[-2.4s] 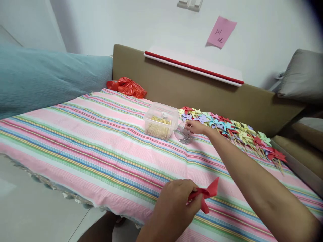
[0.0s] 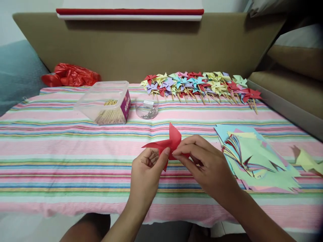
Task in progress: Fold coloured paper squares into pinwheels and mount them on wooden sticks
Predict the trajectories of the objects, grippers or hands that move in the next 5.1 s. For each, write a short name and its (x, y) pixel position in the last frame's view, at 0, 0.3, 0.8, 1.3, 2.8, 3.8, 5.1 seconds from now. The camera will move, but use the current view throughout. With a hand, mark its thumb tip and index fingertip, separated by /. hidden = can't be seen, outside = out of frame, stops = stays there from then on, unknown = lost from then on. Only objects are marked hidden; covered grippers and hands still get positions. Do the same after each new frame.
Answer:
red paper pinwheel: (170, 146) (170, 146) (172, 148) (173, 149) (175, 153) (175, 156) (166, 154)
left hand: (170, 149)/(167, 158) (171, 151)/(167, 160) (171, 153)/(170, 158) (172, 155)/(175, 153) (168, 159)/(172, 155) (166, 160)/(171, 158) (157, 156)/(165, 151)
right hand: (179, 152)/(174, 157) (179, 152)/(175, 156) (178, 152)/(176, 156) (178, 154)/(177, 158) (175, 154)/(172, 152) (174, 155)/(174, 153) (170, 150)/(168, 152)

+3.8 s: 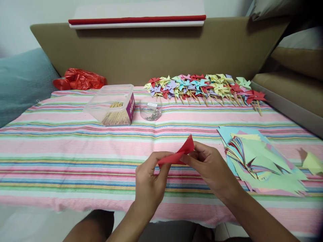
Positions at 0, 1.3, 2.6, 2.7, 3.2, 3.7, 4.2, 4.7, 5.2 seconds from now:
red paper pinwheel: (179, 155) (170, 153) (214, 105) (211, 108) (203, 116) (218, 114) (207, 109) (204, 110) (200, 117)
wooden stick: hidden hidden hidden hidden hidden hidden (151, 124) (161, 130) (171, 127)
left hand: (169, 159)/(175, 157) (162, 155)/(169, 151) (117, 107)/(115, 106) (116, 105)/(113, 104) unknown
right hand: (177, 155)/(177, 153) (174, 149)/(172, 152) (216, 103)/(208, 107) unknown

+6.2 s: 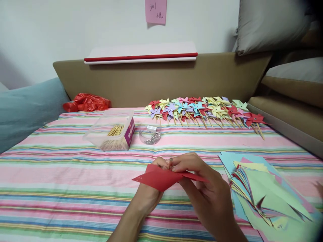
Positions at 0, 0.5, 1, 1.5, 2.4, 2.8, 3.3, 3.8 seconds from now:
red paper pinwheel: (167, 177) (167, 182) (165, 193) (164, 193) (160, 201) (152, 210) (151, 208) (171, 168)
wooden stick: (167, 167) (165, 170) (163, 177) (162, 177) (158, 183) (151, 190) (152, 189) hidden
left hand: (172, 172)/(165, 171) (169, 172)/(163, 176) (164, 178)/(161, 181) (161, 179)/(159, 180) (157, 180)/(156, 185) (152, 183)/(150, 191) (155, 192)/(151, 191) (160, 172)/(158, 178)
right hand: (177, 174)/(173, 171) (178, 176)/(173, 176) (176, 184)/(169, 186) (174, 184)/(168, 186) (170, 193)/(164, 190) (167, 201)/(171, 192) (168, 198)/(178, 190) (173, 169)/(184, 159)

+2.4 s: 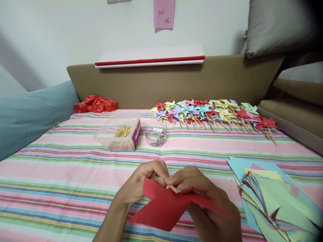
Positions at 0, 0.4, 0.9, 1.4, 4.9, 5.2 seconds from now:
red paper pinwheel: (172, 204) (164, 212) (163, 209) (181, 171) hidden hidden
wooden stick: (168, 185) (162, 192) (162, 191) hidden hidden hidden
left hand: (167, 183)/(166, 187) (163, 185)/(160, 192) (165, 194)/(162, 193) (169, 174)/(167, 181) (212, 205)/(195, 217) (209, 209)/(194, 220)
right hand: (182, 196)/(177, 193) (180, 204)/(185, 195) (181, 201)/(192, 194) (183, 172)/(193, 163) unknown

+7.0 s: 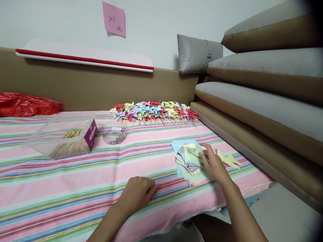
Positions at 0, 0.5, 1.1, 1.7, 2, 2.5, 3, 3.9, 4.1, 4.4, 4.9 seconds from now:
pale green slit paper square: (195, 154) (170, 155) (133, 156) (132, 153) (137, 151) (139, 152) (136, 150) (137, 152) (137, 154) (143, 156) (143, 160)
left hand: (157, 184)/(149, 196) (156, 173)/(150, 186) (135, 156)/(137, 153) (133, 154)/(135, 149) (136, 156)/(139, 152) (140, 157)/(138, 150) (135, 156)/(134, 151) (138, 156)/(136, 151) (138, 157)/(136, 152) (141, 159)/(139, 153) (143, 161)/(139, 152)

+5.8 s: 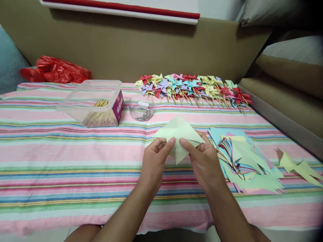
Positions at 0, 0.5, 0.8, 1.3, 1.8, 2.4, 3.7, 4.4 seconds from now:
pale green slit paper square: (178, 137) (175, 136) (168, 133) (171, 132) (173, 132) (175, 133) (172, 131) (182, 146)
left hand: (177, 138)/(174, 145) (173, 136)/(171, 143) (167, 133)/(165, 140) (172, 135)/(168, 143) (175, 137)/(172, 143) (177, 138)/(173, 144) (175, 137)/(170, 145) (180, 146)/(173, 153)
right hand: (183, 138)/(188, 132) (188, 137)/(191, 129) (181, 149)/(184, 132) (178, 143)/(176, 144) (180, 141)/(179, 141) (178, 141)/(180, 144) (178, 140)/(180, 141) (180, 147)/(177, 144)

